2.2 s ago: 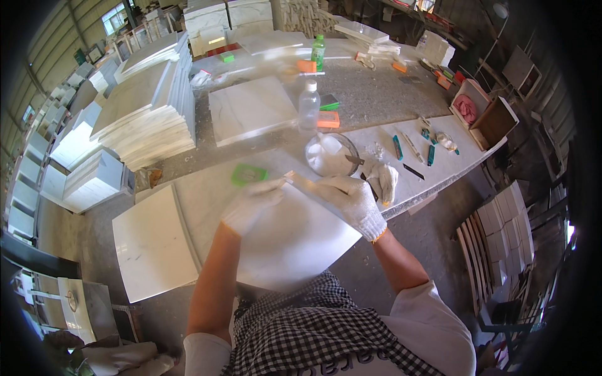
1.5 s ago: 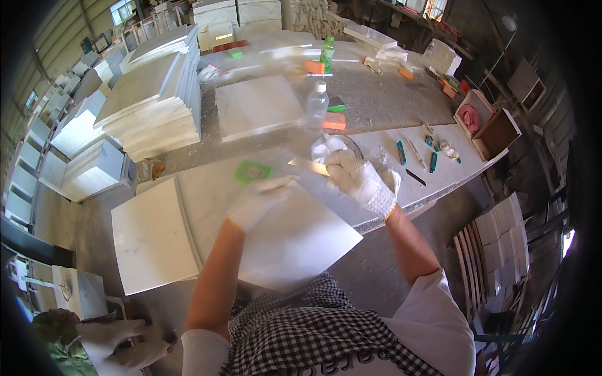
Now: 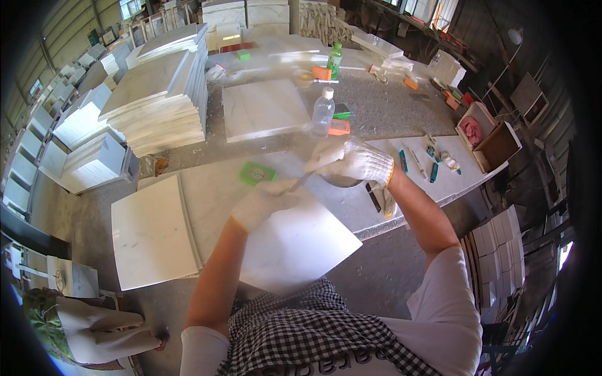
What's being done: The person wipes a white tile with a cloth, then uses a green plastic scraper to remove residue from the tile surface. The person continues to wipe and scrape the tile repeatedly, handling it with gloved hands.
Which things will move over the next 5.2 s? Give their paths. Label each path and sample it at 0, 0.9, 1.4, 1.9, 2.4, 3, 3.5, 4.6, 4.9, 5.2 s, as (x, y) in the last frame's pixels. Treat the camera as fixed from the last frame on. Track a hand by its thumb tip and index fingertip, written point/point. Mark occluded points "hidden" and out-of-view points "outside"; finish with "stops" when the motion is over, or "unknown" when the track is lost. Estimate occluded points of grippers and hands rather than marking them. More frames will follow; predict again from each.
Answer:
flat metal scraper blade: (304, 179) (340, 172) (349, 176) (337, 155) (337, 157) (347, 180) (348, 177) (312, 189) stops
right hand: (321, 173)/(310, 169) (352, 179)/(349, 171) (353, 182)/(351, 176) (333, 158)/(337, 144) (332, 158)/(334, 142) (344, 177)/(349, 175) (356, 179)/(352, 177) (329, 197)/(326, 192) stops

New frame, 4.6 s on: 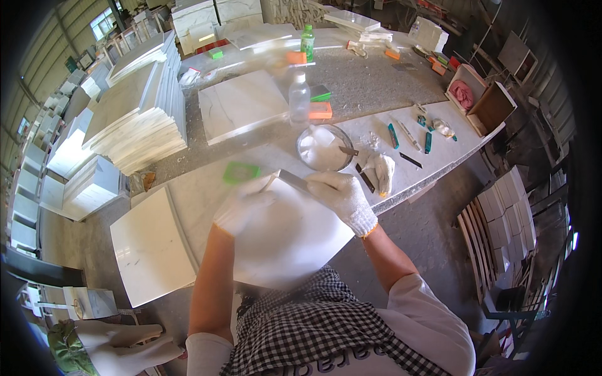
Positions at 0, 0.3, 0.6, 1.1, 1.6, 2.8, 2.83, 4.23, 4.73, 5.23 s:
flat metal scraper blade: (294, 180) (294, 180) (294, 179) (294, 181) (326, 159) (324, 163) (323, 165) (306, 172) (298, 173) (297, 173)
right hand: (313, 187)/(309, 182) (313, 188)/(310, 183) (312, 188)/(309, 181) (311, 189)/(309, 182) (334, 164)/(336, 162) (321, 162)/(321, 151) (322, 165)/(320, 153) (316, 174)/(317, 163) stops

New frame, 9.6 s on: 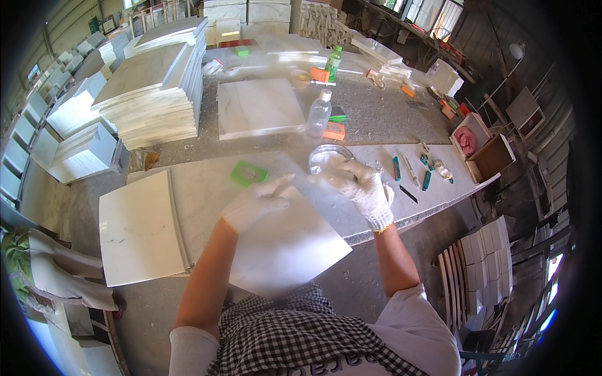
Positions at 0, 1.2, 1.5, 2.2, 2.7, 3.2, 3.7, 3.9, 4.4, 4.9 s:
flat metal scraper blade: (320, 180) (309, 185) (312, 184) (321, 158) (335, 184) (333, 181) (307, 183) stops
left hand: (286, 204)/(289, 180) (285, 205)/(288, 183) (287, 205)/(289, 182) (272, 214)/(251, 214) (269, 211)/(247, 219) stops
right hand: (330, 183)/(332, 171) (323, 190)/(329, 178) (324, 182)/(328, 172) (325, 160)/(328, 155) (338, 183)/(342, 179) (342, 185)/(340, 183) (325, 197)/(319, 189) (323, 200)/(319, 190) (323, 198)/(318, 189) (322, 194)/(318, 186)

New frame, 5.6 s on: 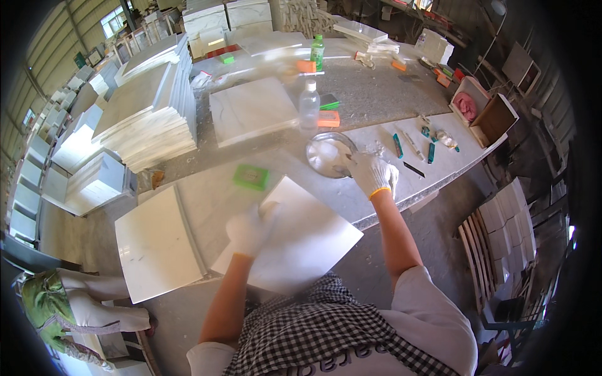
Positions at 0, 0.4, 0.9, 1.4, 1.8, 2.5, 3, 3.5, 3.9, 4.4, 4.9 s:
flat metal scraper blade: (340, 170) (321, 152) (322, 159) (308, 176) (303, 177) (303, 176) (305, 175) (324, 156) (324, 144) hidden hidden
left hand: (277, 208)/(257, 218) (279, 207)/(259, 216) (282, 206)/(263, 214) (282, 206)/(263, 213) (282, 206)/(264, 214) (283, 205)/(264, 213) (283, 206)/(264, 213) (279, 206)/(262, 215) (272, 206)/(256, 209) (256, 239)/(260, 223) (304, 269)/(309, 248)
right hand: (340, 166)/(347, 155) (321, 151)/(326, 139) (325, 159)/(327, 149) (320, 183)/(311, 173) (318, 180)/(314, 172) (319, 182)/(314, 174) (321, 182)/(311, 173) (330, 148)/(334, 147) (321, 144)/(328, 140) (322, 215)/(318, 205) (321, 258)/(319, 242)

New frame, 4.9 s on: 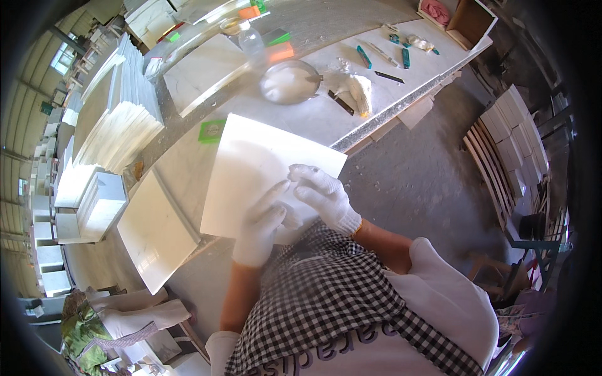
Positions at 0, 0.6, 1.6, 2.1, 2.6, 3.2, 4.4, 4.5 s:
left hand: (281, 208)/(284, 185) (296, 207)/(302, 195) (318, 187)/(319, 175) (313, 188)/(315, 178) (290, 194)/(290, 199) (178, 204)/(185, 205) (182, 205)/(195, 199) (180, 205)/(195, 197)
right hand: (299, 192)/(291, 175) (297, 200)/(294, 182) (326, 158)/(321, 160) (346, 147)/(341, 145) (329, 159)/(321, 162) (342, 149)/(337, 149) (347, 140)/(339, 148) (346, 140)/(339, 143)

